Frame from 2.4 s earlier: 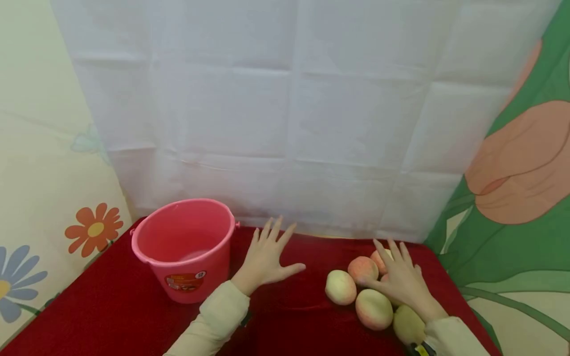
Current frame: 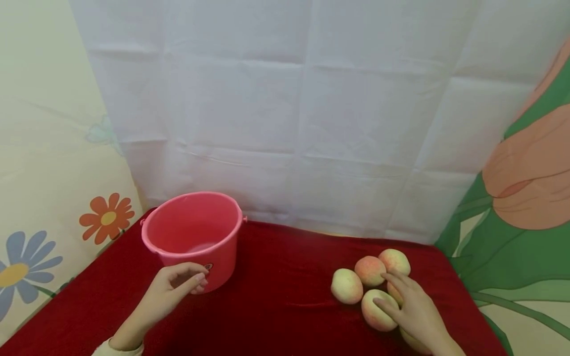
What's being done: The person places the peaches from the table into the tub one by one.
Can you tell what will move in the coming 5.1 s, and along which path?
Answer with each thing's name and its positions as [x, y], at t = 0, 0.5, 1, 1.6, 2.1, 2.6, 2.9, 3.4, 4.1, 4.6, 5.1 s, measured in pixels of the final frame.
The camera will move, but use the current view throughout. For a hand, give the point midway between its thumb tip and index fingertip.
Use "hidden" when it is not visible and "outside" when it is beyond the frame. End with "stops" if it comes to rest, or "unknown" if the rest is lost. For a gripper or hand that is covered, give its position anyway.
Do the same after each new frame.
small pale yellow peach: [346, 287] [346, 287] [346, 287] [346, 287] [346, 287] [346, 287] [346, 287] [344, 284] [344, 284] [344, 278] [344, 269]
left hand: [205, 278] [174, 274] [150, 254] [158, 248] stops
right hand: [381, 290] [378, 290] [368, 288] [357, 283] [347, 283] [341, 289] [340, 291] [338, 290] [340, 288] [340, 282] [341, 272]

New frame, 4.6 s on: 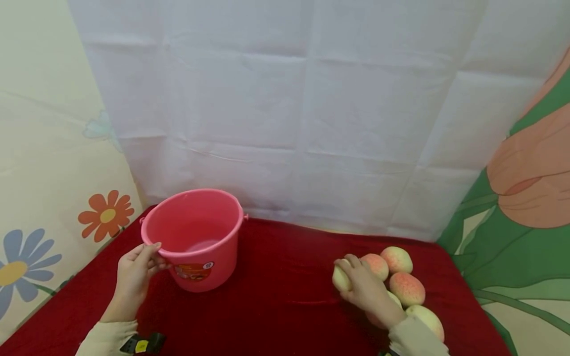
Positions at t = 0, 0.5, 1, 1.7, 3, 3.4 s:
small pale yellow peach: [346, 277] [346, 268] [347, 260] [341, 247] [324, 227] [317, 222]
right hand: [342, 280] [343, 270] [342, 263] [337, 251] [320, 227] [312, 221]

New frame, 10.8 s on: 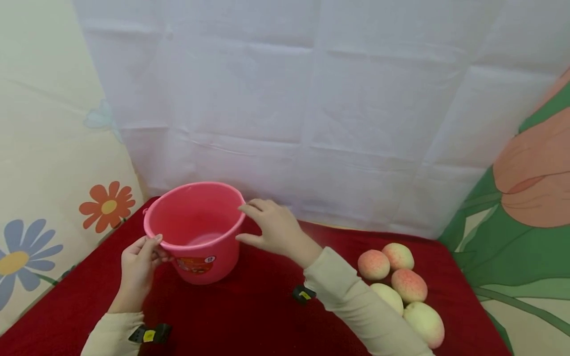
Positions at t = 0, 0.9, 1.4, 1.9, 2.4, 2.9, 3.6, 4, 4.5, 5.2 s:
right hand: [238, 224] [269, 245] [284, 254] [301, 262] [316, 273] [337, 285] [358, 298] [364, 305] stops

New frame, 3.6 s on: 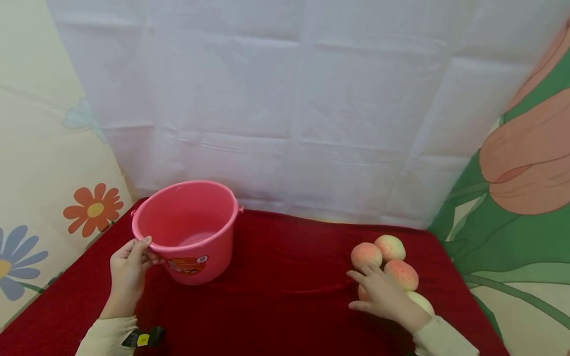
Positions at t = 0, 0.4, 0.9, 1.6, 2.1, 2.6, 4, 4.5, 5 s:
pink and yellow peach: [376, 294] [376, 294] [375, 293] [374, 293] [373, 289] [371, 284] [361, 267] [357, 261] [355, 256]
right hand: [352, 291] [358, 298] [361, 299] [360, 297] [360, 291] [358, 287] [349, 268] [345, 261] [342, 257]

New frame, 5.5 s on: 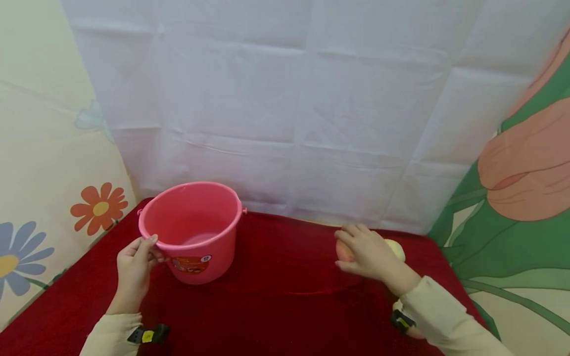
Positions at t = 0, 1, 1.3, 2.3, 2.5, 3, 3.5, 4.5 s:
pink and yellow peach: [352, 250] [340, 239] [333, 237] [314, 226] [308, 223] [294, 216] [281, 209] [243, 198]
right hand: [339, 251] [327, 239] [320, 237] [300, 228] [295, 224] [280, 217] [267, 210] [228, 201]

